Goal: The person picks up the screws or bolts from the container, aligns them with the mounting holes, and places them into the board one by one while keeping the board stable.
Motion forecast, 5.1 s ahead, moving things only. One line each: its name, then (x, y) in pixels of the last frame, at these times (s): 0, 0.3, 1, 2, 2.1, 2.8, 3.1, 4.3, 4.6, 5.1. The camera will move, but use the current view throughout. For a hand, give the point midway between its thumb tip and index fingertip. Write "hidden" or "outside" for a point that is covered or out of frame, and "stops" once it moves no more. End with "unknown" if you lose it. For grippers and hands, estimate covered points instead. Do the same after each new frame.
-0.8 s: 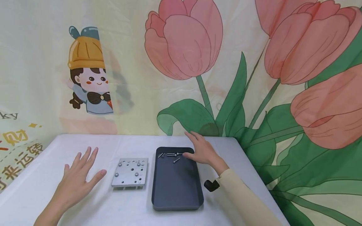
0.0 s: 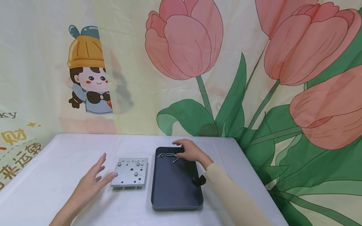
silver bolt: (176, 160) (176, 160) (176, 160) (175, 162) (175, 162) (171, 155) (168, 153) (137, 151) (132, 153) (125, 156)
left hand: (108, 163) (113, 166) (117, 172) (117, 176) stops
right hand: (173, 150) (172, 155) (172, 160) (173, 163) (174, 162) (169, 155) (166, 152) (135, 149) (129, 151) (121, 155)

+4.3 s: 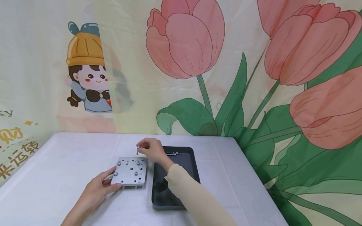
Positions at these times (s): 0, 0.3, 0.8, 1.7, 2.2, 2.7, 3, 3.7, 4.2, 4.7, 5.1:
silver bolt: (137, 151) (132, 153) (125, 156) (123, 158) stops
right hand: (135, 149) (129, 151) (121, 154) (120, 158) (120, 160) (123, 156) (130, 151) (166, 145) (172, 150) (171, 155) (170, 157)

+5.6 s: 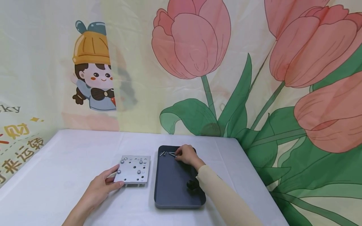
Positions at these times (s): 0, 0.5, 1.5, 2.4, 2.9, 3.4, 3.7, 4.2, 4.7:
silver bolt: (173, 155) (174, 154) (171, 151) (151, 150) (140, 153) (136, 155) stops
right hand: (174, 157) (175, 154) (169, 149) (149, 147) (138, 150) (133, 152) (133, 154) (132, 156) (132, 158)

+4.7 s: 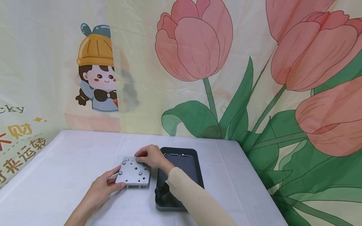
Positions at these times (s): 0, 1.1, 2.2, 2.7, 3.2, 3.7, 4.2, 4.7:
silver bolt: (185, 155) (185, 155) (185, 155) (184, 155) (182, 159) (182, 159) (181, 158) (176, 155)
right hand: (134, 159) (152, 150) (182, 154) (181, 156) (180, 160) (180, 161) (179, 158) (174, 156)

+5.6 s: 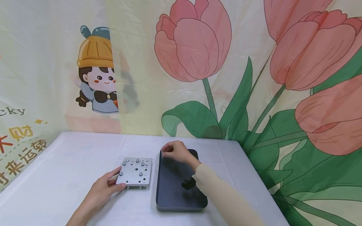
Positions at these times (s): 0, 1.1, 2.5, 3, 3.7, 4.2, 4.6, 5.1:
silver bolt: (162, 154) (147, 158) (147, 161) stops
right hand: (160, 154) (145, 158) (147, 158) (164, 150) (174, 155) (175, 158) (175, 159) (177, 157)

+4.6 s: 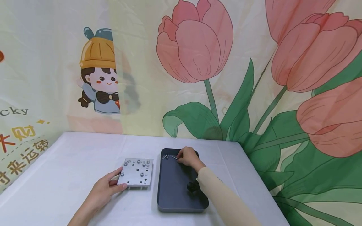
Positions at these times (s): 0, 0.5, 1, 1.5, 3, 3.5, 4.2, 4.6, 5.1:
silver bolt: (176, 158) (177, 157) (178, 155) (176, 154) (156, 157) (151, 162) (147, 167) stops
right hand: (176, 160) (178, 157) (177, 154) (174, 153) (154, 156) (148, 160) (145, 166) (145, 169) (145, 170)

